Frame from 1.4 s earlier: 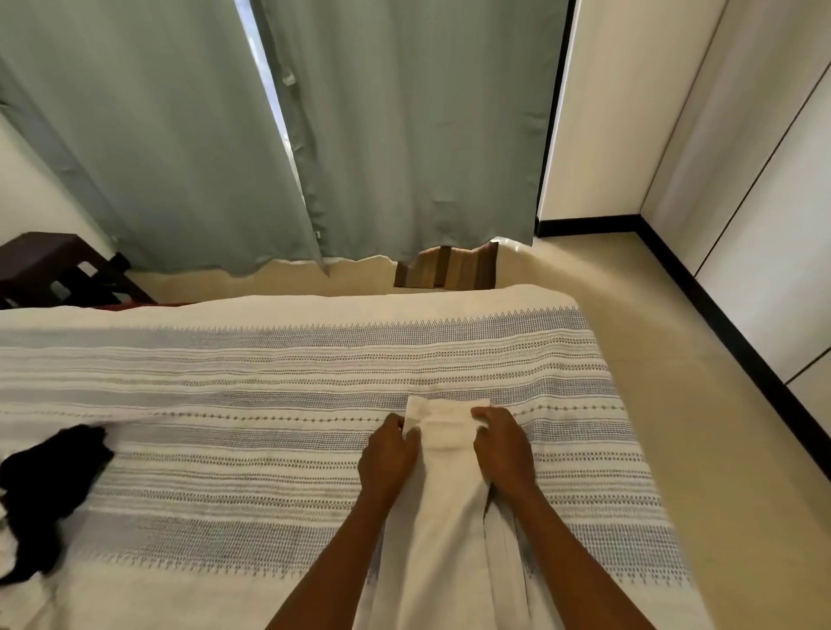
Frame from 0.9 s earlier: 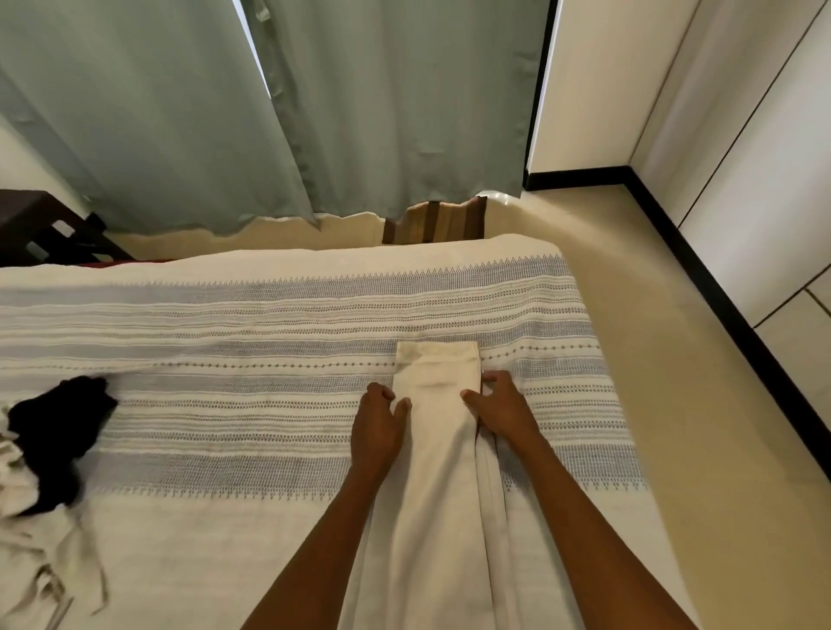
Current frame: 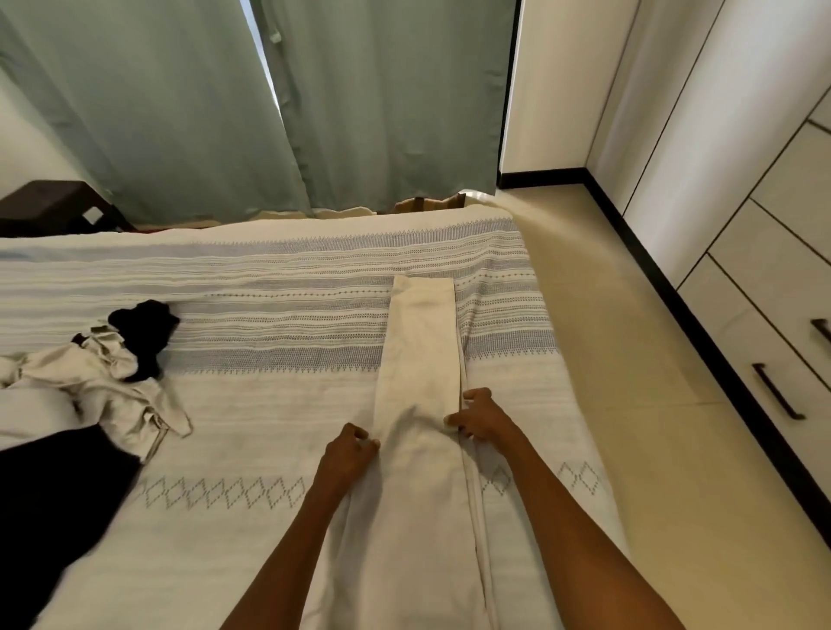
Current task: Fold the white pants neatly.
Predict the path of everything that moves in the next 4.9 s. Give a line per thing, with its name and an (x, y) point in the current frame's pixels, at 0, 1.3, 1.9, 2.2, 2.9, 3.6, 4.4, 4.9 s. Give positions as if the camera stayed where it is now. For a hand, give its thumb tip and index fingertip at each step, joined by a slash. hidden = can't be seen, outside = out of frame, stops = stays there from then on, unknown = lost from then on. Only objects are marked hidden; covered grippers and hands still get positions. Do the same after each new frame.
white pants: (422, 481) outside outside outside outside (436, 467) stops
left hand: (376, 440)/(366, 439) outside outside outside outside outside (393, 546)/(386, 512) (402, 361)/(392, 345)
right hand: (448, 423)/(469, 399) (464, 569)/(479, 584) outside outside outside outside (423, 517)/(444, 481) (439, 343)/(445, 324)

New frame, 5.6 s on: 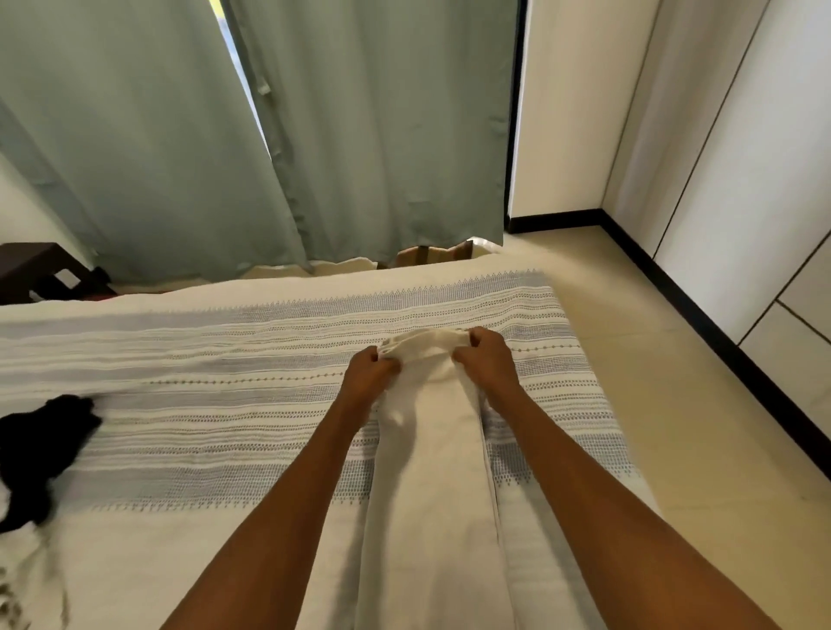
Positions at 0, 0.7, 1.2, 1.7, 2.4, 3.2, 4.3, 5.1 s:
white pants: (435, 507) outside outside outside outside outside hidden hidden
left hand: (397, 372)/(397, 372) outside unknown
right hand: (458, 357)/(458, 357) outside unknown

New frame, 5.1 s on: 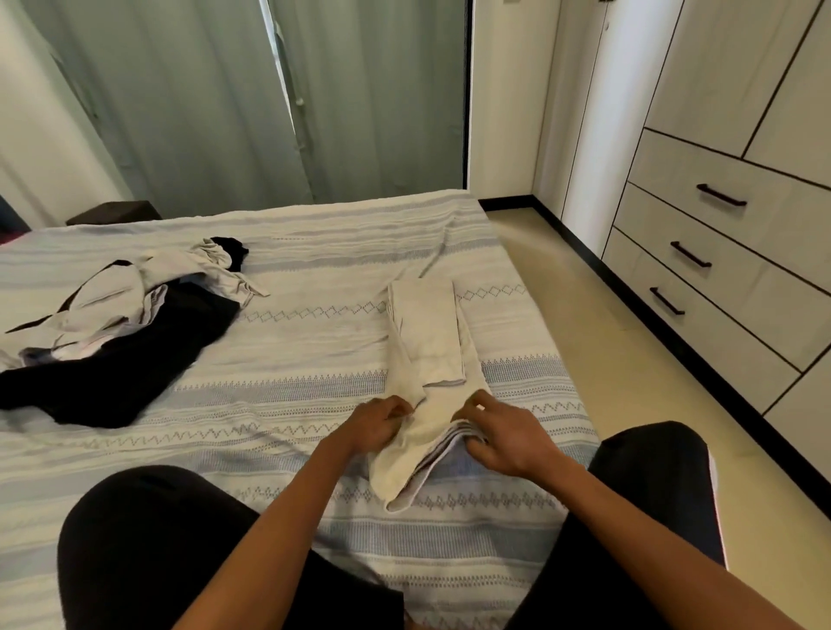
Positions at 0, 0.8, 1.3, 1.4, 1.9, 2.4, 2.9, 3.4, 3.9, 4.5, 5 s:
white pants: (428, 390) (423, 328) (430, 334) (429, 335) (423, 311) (425, 309) (423, 311) (424, 320) (425, 318) (427, 288) (424, 314)
left hand: (401, 421)/(408, 416) (389, 285)/(384, 288) (388, 278)/(386, 288) (388, 278)/(383, 284) (380, 296)/(378, 312) (392, 330)/(393, 357) (383, 332)/(372, 323) (403, 342)/(391, 334) (398, 368)/(396, 337) (387, 303)/(391, 296) (363, 209)/(356, 234)
right hand: (463, 441)/(452, 417) (441, 274)/(441, 271) (443, 271)/(445, 273) (443, 270)/(450, 272) (455, 291)/(471, 289) (465, 328)/(466, 341) (457, 318)/(466, 308) (436, 345)/(446, 329) (462, 368)/(460, 336) (464, 295)/(466, 278) (466, 203)/(465, 208)

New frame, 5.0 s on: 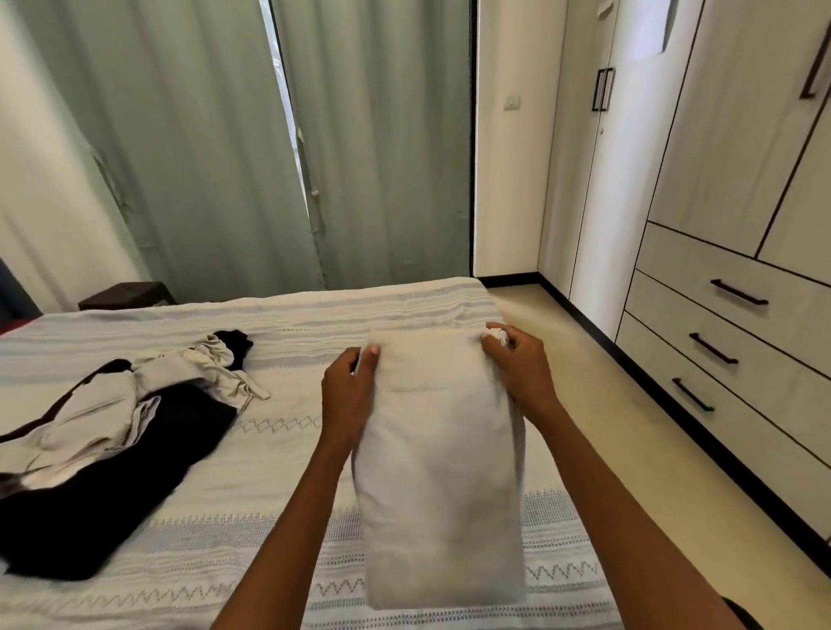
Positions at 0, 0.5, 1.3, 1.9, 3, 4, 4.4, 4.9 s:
white pants: (439, 465) (422, 545) (419, 509) (428, 551) (421, 518) (418, 538) (419, 562) (414, 579)
left hand: (373, 348)/(364, 376) (376, 448)/(377, 464) (369, 441)/(366, 435) (359, 566)/(370, 555) (413, 531)/(406, 513) (348, 491)/(364, 506) (364, 513)/(367, 494) (400, 522)/(395, 495)
right hand: (484, 340)/(483, 343) (451, 425)/(463, 443) (441, 414)/(446, 415) (506, 557)/(484, 538) (448, 455)/(445, 442) (481, 488)/(459, 489) (491, 589)/(463, 585) (424, 530)/(433, 499)

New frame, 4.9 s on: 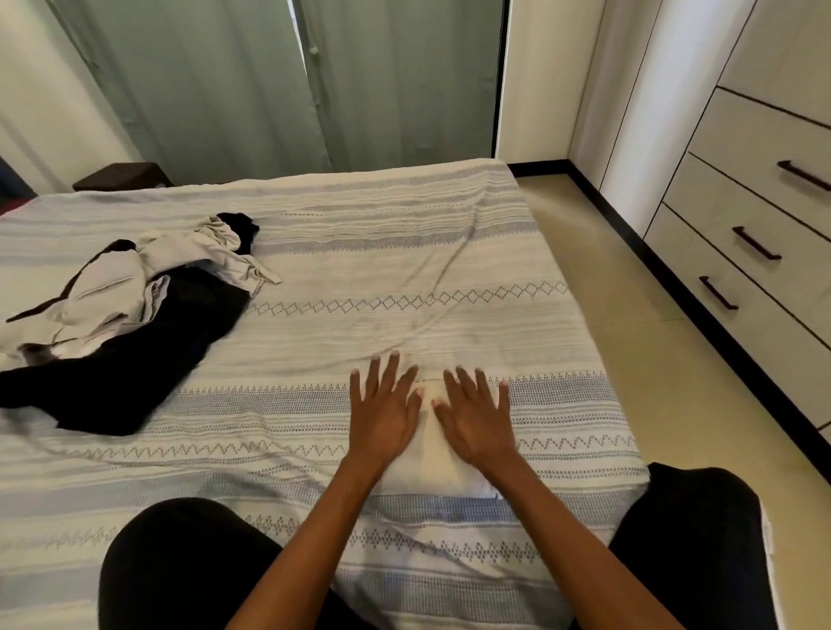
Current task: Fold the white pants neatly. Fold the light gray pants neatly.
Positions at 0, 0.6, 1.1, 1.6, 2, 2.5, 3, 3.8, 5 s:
white pants: (431, 442) (431, 442) (441, 447) (315, 339) (330, 412) (319, 410) (26, 463) outside outside
light gray pants: (101, 299) (101, 299) (101, 299) (101, 299) (101, 299) (101, 299) (101, 299) (90, 298) (194, 244)
left hand: (417, 395)/(412, 372) (402, 414)/(399, 394) (398, 418)/(394, 365) (282, 368)/(271, 340) (301, 440)/(300, 432) (285, 412)/(288, 424) outside (4, 433)/outside (99, 296)/(65, 273)
right hand: (440, 403)/(449, 376) (439, 405)/(447, 380) (462, 419)/(460, 390) (365, 346)/(353, 318) (376, 441)/(365, 416) (356, 386)/(361, 386) (91, 424)/(82, 393) (83, 348)/(68, 337) (208, 134)/(208, 128)

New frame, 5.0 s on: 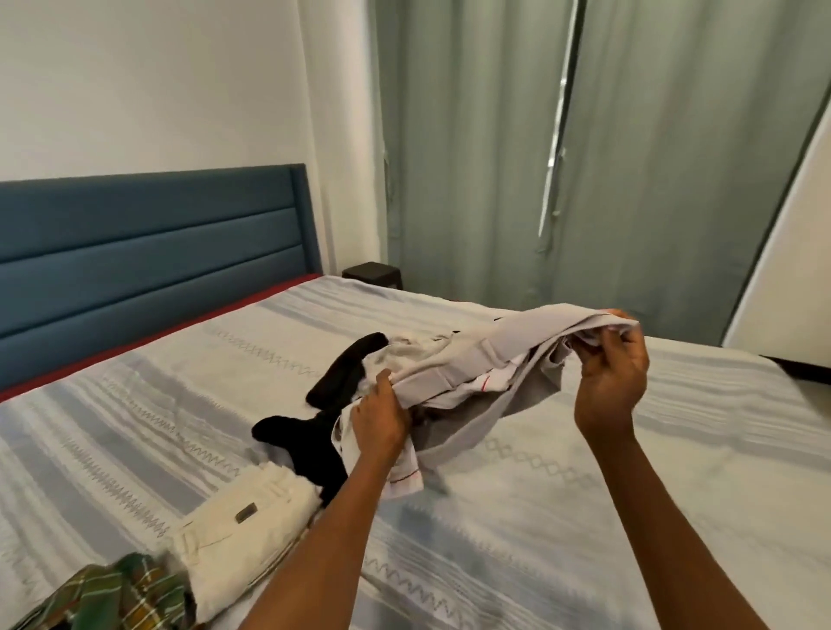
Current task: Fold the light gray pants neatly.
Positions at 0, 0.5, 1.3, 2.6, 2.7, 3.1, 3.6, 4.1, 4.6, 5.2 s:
light gray pants: (480, 377) (696, 494) (721, 615) (749, 554) (751, 533) (772, 316) outside outside (726, 495) (734, 546)
left hand: (403, 400)/(387, 371) (630, 454)/(637, 427) (609, 456)/(579, 484) (654, 414)/(643, 386) (659, 358)/(643, 342) (729, 68)/(671, 92) outside outside (660, 304)/(644, 307) outside
right hand: (603, 322)/(604, 318) outside outside outside outside outside unknown

